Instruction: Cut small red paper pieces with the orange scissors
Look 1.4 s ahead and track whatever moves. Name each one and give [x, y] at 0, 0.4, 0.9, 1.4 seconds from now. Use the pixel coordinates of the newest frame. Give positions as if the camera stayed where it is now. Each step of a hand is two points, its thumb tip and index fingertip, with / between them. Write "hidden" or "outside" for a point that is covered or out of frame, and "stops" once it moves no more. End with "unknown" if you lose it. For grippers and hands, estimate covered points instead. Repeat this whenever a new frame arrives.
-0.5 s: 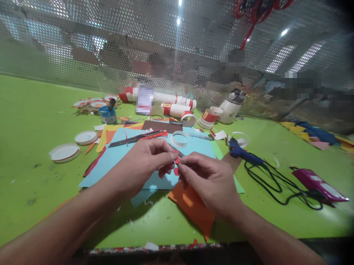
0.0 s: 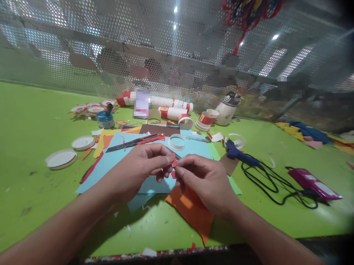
orange-handled scissors: [189, 191] [189, 191] [189, 191] [194, 174]
small red paper piece: [174, 163] [174, 163] [174, 163] [165, 148]
left hand: [176, 159]/[175, 165] [176, 158]/[174, 167] [178, 159]/[174, 167] [167, 146]/[163, 154]
right hand: [174, 170]/[174, 173] [178, 165]/[177, 171] [176, 168]/[175, 172] [199, 170]/[203, 173]

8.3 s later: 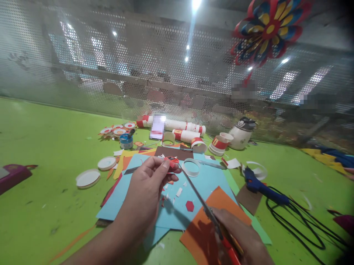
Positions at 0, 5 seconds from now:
orange-handled scissors: [216, 222] [223, 230]
left hand: [172, 160]/[171, 166] [178, 167]/[174, 175]
right hand: [221, 235]/[208, 214] [223, 244]/[210, 232]

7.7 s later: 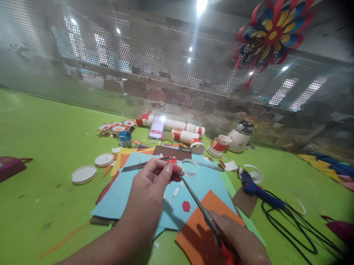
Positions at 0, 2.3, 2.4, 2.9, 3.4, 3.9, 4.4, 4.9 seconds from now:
orange-handled scissors: [213, 226] hidden hidden hidden hidden [233, 208] [222, 205] [221, 203]
small red paper piece: [175, 168] [175, 168] [175, 169] [174, 169] [175, 167] [199, 200] [196, 205] [197, 206]
left hand: [173, 163]/[176, 172] [176, 164]/[175, 171] [176, 164]/[175, 171] [176, 164]/[174, 172] [174, 163]/[174, 171] [201, 196]/[197, 207] stops

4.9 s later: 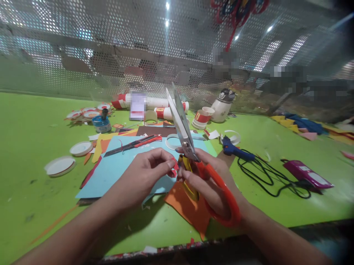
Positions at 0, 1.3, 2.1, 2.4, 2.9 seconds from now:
orange-handled scissors: [196, 163] [196, 162] [181, 178] stops
small red paper piece: [175, 169] [177, 168] [150, 136] stops
left hand: [179, 162]/[176, 171] [179, 161]/[177, 172] [149, 135]/[152, 141] stops
right hand: [184, 174]/[174, 155] [183, 169]/[178, 153] [176, 199]/[170, 185] [179, 194]/[170, 184] [177, 196]/[170, 185]

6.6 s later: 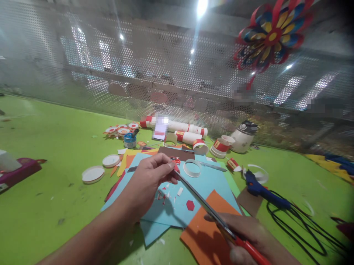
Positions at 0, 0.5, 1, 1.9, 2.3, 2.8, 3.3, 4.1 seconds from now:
orange-handled scissors: [222, 225] [220, 223] [218, 222] [219, 192] [220, 186] [224, 189] [218, 189] [227, 215]
small red paper piece: [176, 169] [176, 168] [166, 155] [180, 169] [178, 170] [167, 161] [168, 165] hidden
left hand: [177, 164]/[176, 171] [176, 163]/[174, 171] [168, 152]/[166, 158] [182, 165]/[181, 172] [181, 168]/[176, 173] [169, 156]/[164, 157] [169, 164]/[165, 161] [168, 163]/[167, 159]

